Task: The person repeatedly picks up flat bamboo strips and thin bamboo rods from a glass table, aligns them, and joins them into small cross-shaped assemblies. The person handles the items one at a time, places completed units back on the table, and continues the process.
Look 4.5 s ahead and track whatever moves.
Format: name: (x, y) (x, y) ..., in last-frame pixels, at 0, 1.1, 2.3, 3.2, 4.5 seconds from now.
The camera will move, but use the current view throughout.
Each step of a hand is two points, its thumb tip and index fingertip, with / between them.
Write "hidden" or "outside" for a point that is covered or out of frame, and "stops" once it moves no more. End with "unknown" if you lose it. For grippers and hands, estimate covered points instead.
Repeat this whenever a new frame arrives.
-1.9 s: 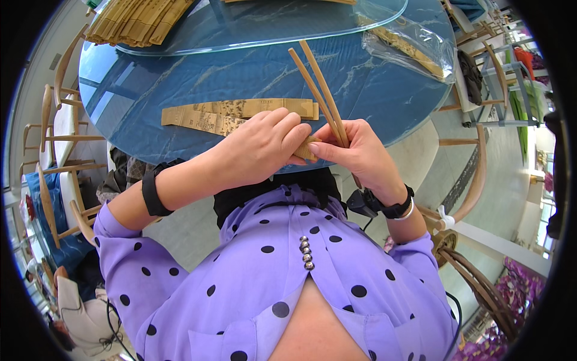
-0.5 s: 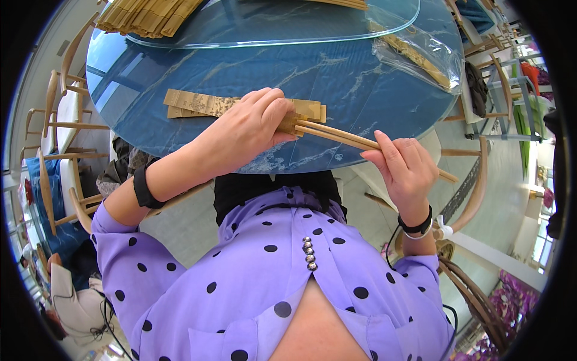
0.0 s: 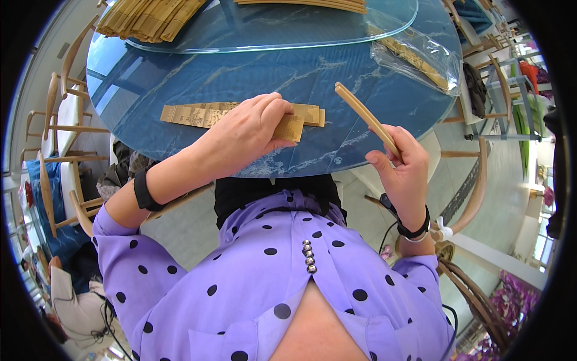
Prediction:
printed brown paper chopstick sleeve: (224, 118) (247, 121) (236, 115) (217, 102) (150, 110)
pair of wooden chopsticks: (382, 134) (338, 136) (374, 159) (316, 153) (274, 137)
left hand: (293, 148)/(289, 115) (313, 168)/(301, 147) (300, 151)/(296, 121) (257, 124)/(271, 141) (157, 108)/(183, 104)
right hand: (357, 151)/(369, 133) (319, 158)/(317, 155) (351, 165)/(367, 147) (306, 162)/(316, 143) (340, 168)/(331, 149)

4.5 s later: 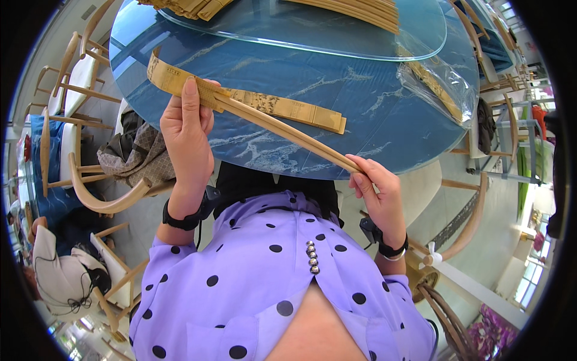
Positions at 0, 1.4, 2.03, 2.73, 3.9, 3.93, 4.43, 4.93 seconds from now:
printed brown paper chopstick sleeve: (177, 82) (203, 76) (204, 76) (210, 86) (229, 91) (228, 91) (235, 103) (235, 95)
pair of wooden chopsticks: (293, 135) (294, 133) (297, 136) (311, 151) (329, 167) (329, 168) (331, 173) (317, 171)
left hand: (185, 82)/(212, 84) (221, 83)/(251, 87) (221, 87)/(246, 89) (215, 88)/(236, 93) (229, 93)/(250, 99) (230, 93)/(251, 98) (205, 86)/(229, 95) (216, 85)/(236, 93)
right hand: (352, 176)/(346, 157) (350, 186)/(351, 171) (346, 183)/(346, 169) (341, 183)/(343, 169) (337, 183)/(339, 168) (336, 183)/(338, 168) (332, 182)/(335, 166) (319, 181)/(322, 164)

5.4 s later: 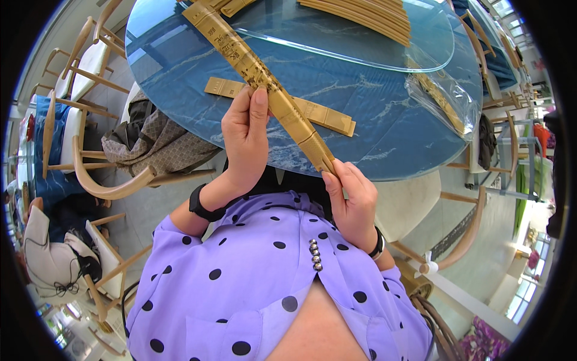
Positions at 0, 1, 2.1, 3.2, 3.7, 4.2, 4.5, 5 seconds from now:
printed brown paper chopstick sleeve: (261, 79) (255, 74) (267, 79) (283, 92) (282, 100) outside outside outside
pair of wooden chopsticks: (329, 168) (309, 167) (305, 175) hidden hidden hidden hidden hidden
left hand: (254, 92)/(274, 103) (260, 83)/(276, 100) (270, 78)/(290, 100) (287, 95)/(298, 118) (288, 109)/(296, 129) outside outside outside
right hand: (323, 174)/(330, 159) (313, 181)/(319, 174) (304, 186)/(315, 173) (305, 189)/(303, 178) (308, 191)/(305, 184) (340, 159)/(354, 151) (368, 90)/(377, 86) (367, 33)/(371, 25)

